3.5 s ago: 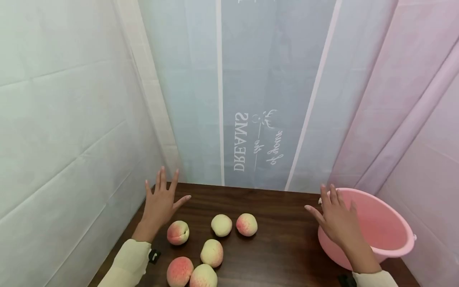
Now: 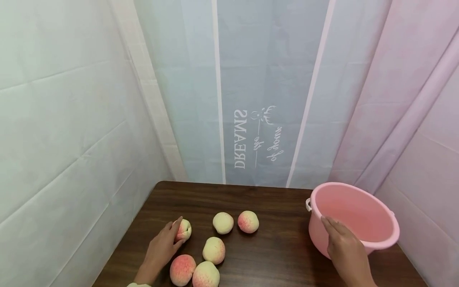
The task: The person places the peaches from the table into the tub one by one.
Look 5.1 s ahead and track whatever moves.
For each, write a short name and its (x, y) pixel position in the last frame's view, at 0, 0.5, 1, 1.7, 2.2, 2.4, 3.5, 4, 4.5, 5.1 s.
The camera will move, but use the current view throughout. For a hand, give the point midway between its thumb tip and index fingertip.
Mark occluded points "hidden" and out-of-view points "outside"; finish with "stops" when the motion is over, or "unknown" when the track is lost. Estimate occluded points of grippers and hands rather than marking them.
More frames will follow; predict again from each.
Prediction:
pink plastic tub: (353, 222) (347, 224) (341, 226) (328, 228) (322, 231) (322, 232) (311, 234) stops
yellow-pink peach with dark stem: (181, 230) (181, 230) (181, 229) (181, 228) (187, 208) (193, 202) (222, 193) (236, 191) (250, 192) (271, 195)
left hand: (184, 232) (186, 231) (185, 230) (185, 228) (189, 209) (194, 203) (223, 192) (236, 189) (250, 192) (268, 195)
right hand: (333, 227) (329, 233) (325, 237) (329, 249) (327, 257) (329, 262) (320, 265) (316, 263) stops

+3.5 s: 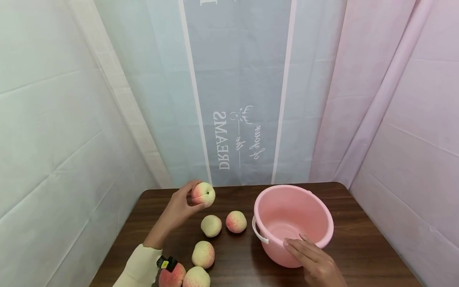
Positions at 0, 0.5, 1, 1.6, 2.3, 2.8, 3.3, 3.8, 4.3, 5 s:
yellow-pink peach with dark stem: (203, 195) (215, 192) (228, 192) (246, 193) (263, 192) (273, 194) (282, 197) (286, 197) (289, 234) (289, 234)
left hand: (207, 195) (220, 191) (234, 192) (251, 193) (266, 193) (273, 195) (280, 199) (282, 200) (280, 195) (273, 193)

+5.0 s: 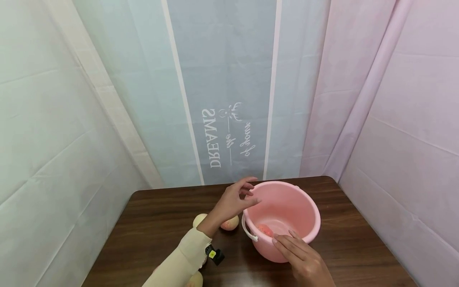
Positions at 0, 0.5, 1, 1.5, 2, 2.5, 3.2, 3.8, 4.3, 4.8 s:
left hand: (263, 191) (254, 190) (246, 193) (241, 197) (238, 202) (237, 207) (235, 212) (234, 215) (235, 219) (235, 221)

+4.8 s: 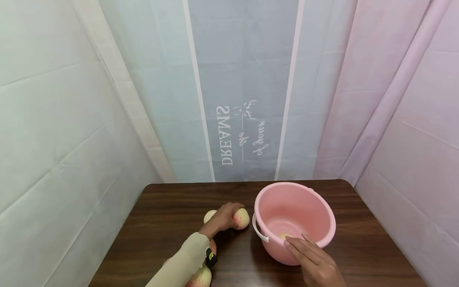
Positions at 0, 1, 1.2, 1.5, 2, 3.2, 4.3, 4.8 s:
yellow peach with red blush: (240, 218) (238, 215) (237, 214) (236, 212) (235, 209) (239, 198) (244, 193) (251, 193)
left hand: (245, 220) (242, 216) (242, 215) (241, 214) (241, 209) (242, 198) (247, 192) (255, 192)

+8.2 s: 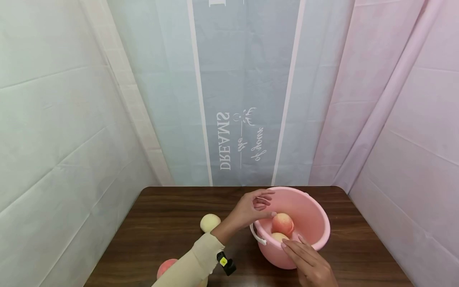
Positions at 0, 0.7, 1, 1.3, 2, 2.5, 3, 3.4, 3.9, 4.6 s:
left hand: (280, 205) (276, 202) (270, 202) (264, 201) (251, 202) (245, 202) (237, 201) (233, 202) (227, 203) (222, 204)

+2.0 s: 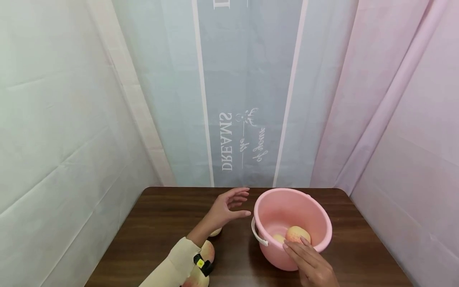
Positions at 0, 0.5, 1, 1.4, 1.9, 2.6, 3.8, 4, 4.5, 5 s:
left hand: (253, 202) (247, 202) (239, 201) (234, 201) (229, 203) (223, 204) (213, 208) stops

